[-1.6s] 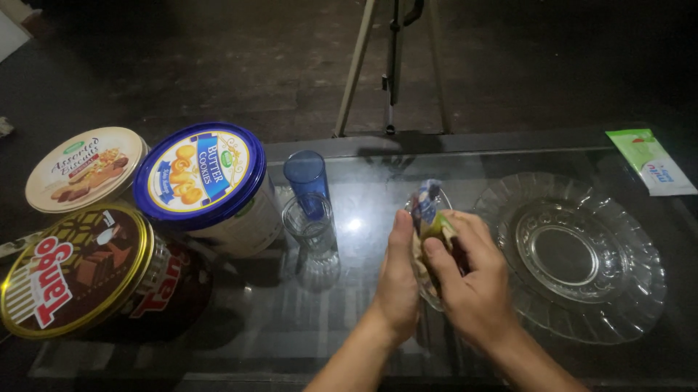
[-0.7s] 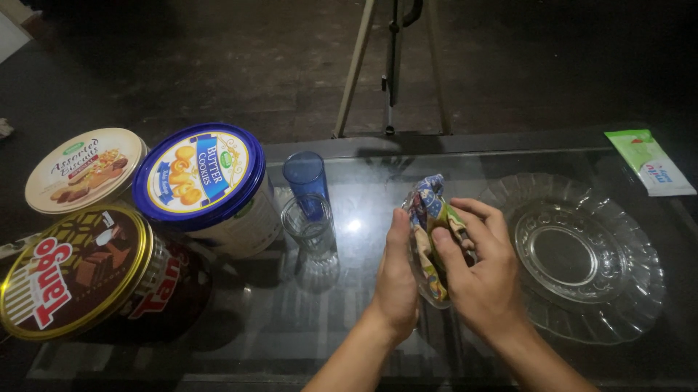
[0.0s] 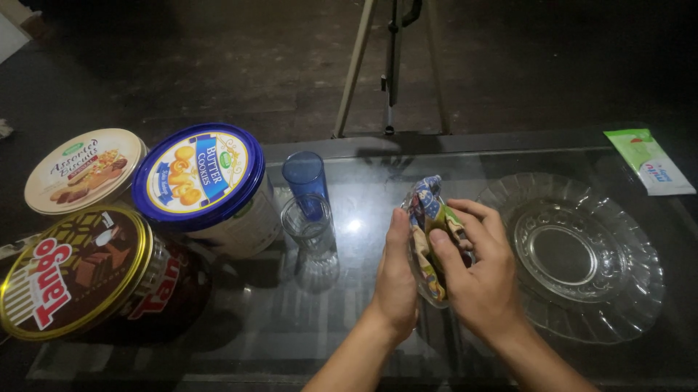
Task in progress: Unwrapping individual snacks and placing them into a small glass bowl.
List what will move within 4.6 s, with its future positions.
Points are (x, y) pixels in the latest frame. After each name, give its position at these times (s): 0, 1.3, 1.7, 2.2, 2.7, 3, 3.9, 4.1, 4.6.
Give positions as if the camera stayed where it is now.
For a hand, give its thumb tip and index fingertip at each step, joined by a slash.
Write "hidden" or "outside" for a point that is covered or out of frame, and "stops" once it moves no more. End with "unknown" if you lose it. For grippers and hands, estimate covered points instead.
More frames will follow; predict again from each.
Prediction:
colorful patterned cloth: (436, 232) (434, 233) (435, 233) (433, 232) (429, 242) (431, 247) (435, 241) (420, 256) (442, 235)
left hand: (395, 210)/(455, 223) (394, 211)/(450, 223) (393, 211)/(451, 224) (393, 211)/(448, 222) (387, 211)/(445, 220) (389, 211)/(434, 214) (406, 222)/(435, 216) (382, 216)/(418, 224) (401, 219)/(443, 221)
right hand: (436, 235)/(440, 208) (434, 235)/(437, 210) (432, 237)/(435, 212) (435, 241)/(433, 214) (466, 227)/(436, 218) (457, 230)/(441, 224) (442, 245)/(435, 217) (425, 264)/(411, 235) (448, 233)/(449, 218)

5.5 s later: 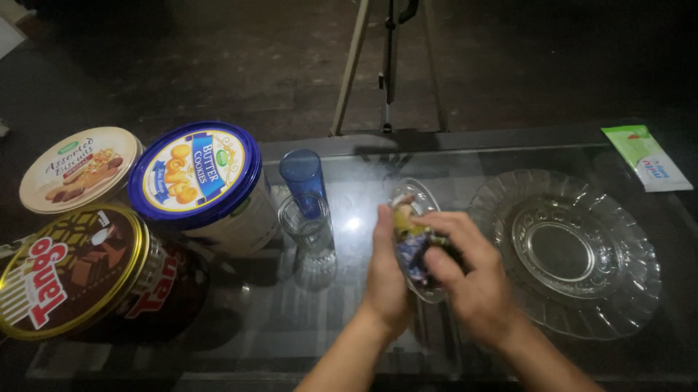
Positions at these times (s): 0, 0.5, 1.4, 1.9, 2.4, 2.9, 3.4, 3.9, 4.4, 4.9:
small clear glass saucer: (419, 241) (442, 260) (433, 254) (401, 237) (416, 245) (396, 223) (398, 223) (415, 234) (389, 217) (431, 237)
colorful patterned cloth: (418, 246) (455, 224) (445, 222) (415, 251) (417, 231) (408, 234) (400, 226) (429, 213) (398, 230) (444, 205)
left hand: (376, 210)/(429, 212) (407, 219)/(457, 224) (405, 216)/(439, 209) (357, 211)/(392, 196) (379, 212)/(429, 216) (347, 195)/(391, 186) (356, 194)/(401, 189) (383, 201)/(416, 188) (350, 195)/(382, 179) (410, 210)/(434, 191)
right hand: (429, 257)/(419, 227) (452, 230)/(458, 206) (434, 244)/(435, 216) (421, 270)/(412, 240) (408, 256)/(406, 229) (417, 253)/(408, 224) (407, 247)/(400, 217) (429, 230)/(439, 197) (398, 257)/(389, 229) (429, 226)/(438, 202)

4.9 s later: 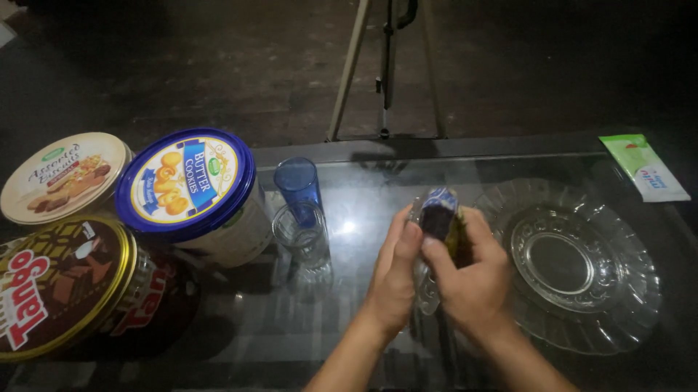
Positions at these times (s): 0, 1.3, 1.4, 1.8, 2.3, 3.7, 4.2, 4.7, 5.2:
small clear glass saucer: (428, 253) (392, 233) (401, 238) (401, 242) (419, 255) (390, 235) (414, 245) (405, 229) (413, 214)
colorful patterned cloth: (442, 219) (407, 249) (422, 240) (412, 250) (445, 224) (409, 258) (490, 206) (479, 225) (458, 236)
left hand: (406, 226)/(431, 204) (344, 211)/(390, 197) (356, 208)/(406, 196) (371, 211)/(403, 200) (394, 219)/(430, 203) (330, 209)/(387, 196) (355, 209)/(417, 200) (337, 207)/(389, 196) (370, 217)/(385, 198)
right hand: (425, 240)/(435, 215) (413, 267)/(406, 239) (426, 249)/(428, 222) (405, 277)/(403, 246) (439, 239)/(446, 210) (408, 275)/(407, 235) (480, 213)/(484, 200) (499, 215)/(457, 202) (440, 233)/(432, 224)

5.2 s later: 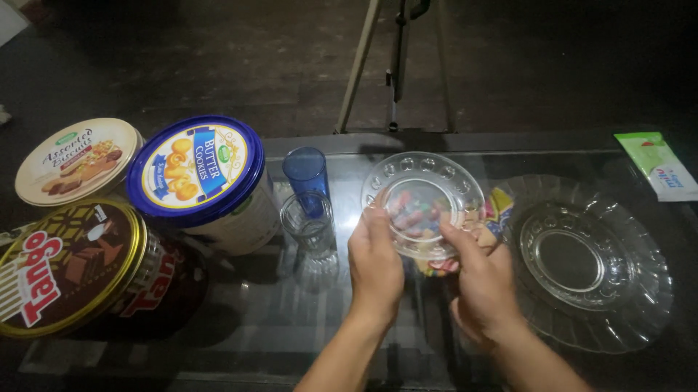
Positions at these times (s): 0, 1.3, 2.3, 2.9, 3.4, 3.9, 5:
small clear glass saucer: (422, 206) (428, 198) (418, 201) (415, 206) (414, 216) stops
colorful patterned cloth: (467, 229) (464, 232) (456, 227) (450, 234) (472, 227) (455, 225) (445, 239)
left hand: (379, 208)/(394, 190) (381, 205)/(399, 222) (371, 201)/(392, 214) (364, 212)/(387, 224) (362, 200)/(393, 217) (329, 195)/(380, 196) (356, 215)/(379, 207)
right hand: (448, 225)/(441, 216) (426, 239)/(441, 208) (426, 237)/(425, 215) (414, 248)/(419, 218) (438, 232)/(436, 218) (429, 244)/(424, 221) (413, 252)/(415, 225)

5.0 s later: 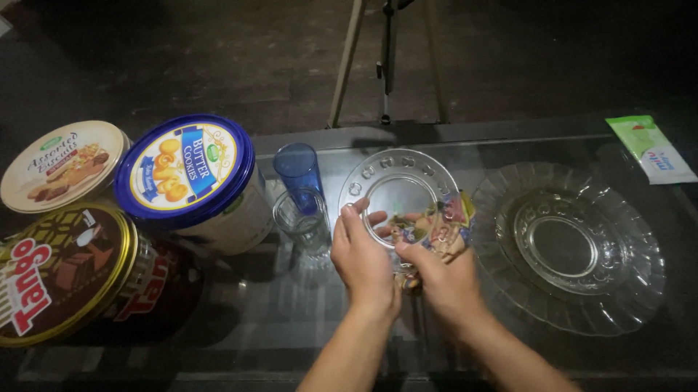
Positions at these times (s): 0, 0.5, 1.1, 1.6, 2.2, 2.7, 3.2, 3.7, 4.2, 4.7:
small clear glass saucer: (399, 209) (402, 217) (413, 209) (413, 208) (409, 211) (402, 206) (402, 207) (415, 210) (408, 203) (414, 218)
colorful patterned cloth: (436, 231) (448, 222) (453, 218) (461, 211) (469, 208) (449, 212) (444, 221) (462, 215) (457, 219) (462, 213)
left hand: (346, 211)/(369, 201) (364, 194)/(384, 202) (346, 182)/(387, 189) (358, 184)/(391, 191) (366, 197)/(386, 202) (348, 187)/(371, 189) (357, 204)/(380, 202) (362, 186)/(396, 192) (353, 201)/(394, 194) (340, 191)/(393, 186)
right hand: (404, 245)/(406, 218) (430, 240)/(423, 212) (429, 233)/(422, 211) (435, 227)/(431, 203) (439, 216)/(436, 200) (429, 230)/(421, 207) (417, 229)/(411, 209) (441, 230)/(426, 209) (429, 224)/(418, 207) (443, 228)/(428, 215)

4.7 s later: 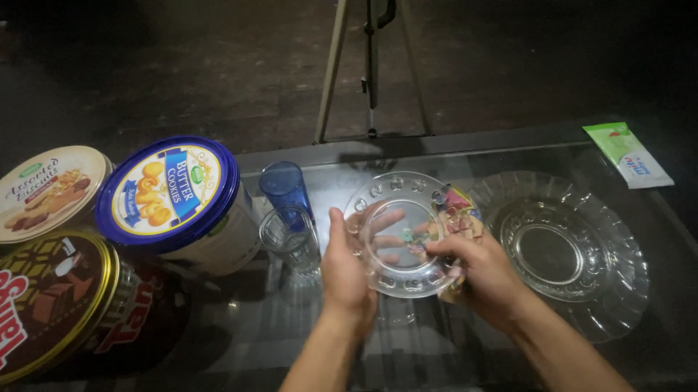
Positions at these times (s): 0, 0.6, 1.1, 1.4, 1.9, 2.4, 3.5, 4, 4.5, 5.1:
small clear glass saucer: (405, 234) (402, 224) (390, 223) (401, 238) (399, 239) (406, 248) (407, 255) (396, 243) (408, 245) (401, 235)
colorful patterned cloth: (453, 228) (443, 233) (476, 211) (412, 241) (404, 254) (400, 265) (431, 232) (399, 264) (397, 268) (382, 247)
left hand: (330, 210)/(383, 203) (318, 223)/(366, 210) (326, 211)/(378, 193) (370, 225)/(407, 214) (341, 216)/(385, 207) (350, 219)/(400, 220) (356, 218)/(406, 218) (341, 216)/(388, 216) (353, 221)/(399, 222) (345, 213)/(392, 209)
right hand: (435, 244)/(419, 230) (432, 250)/(416, 236) (443, 223)/(443, 211) (424, 265)/(421, 194) (397, 278)/(403, 238) (389, 294)/(387, 258) (424, 244)/(431, 215) (392, 283)/(394, 254) (386, 292)/(385, 256) (407, 278)/(383, 220)

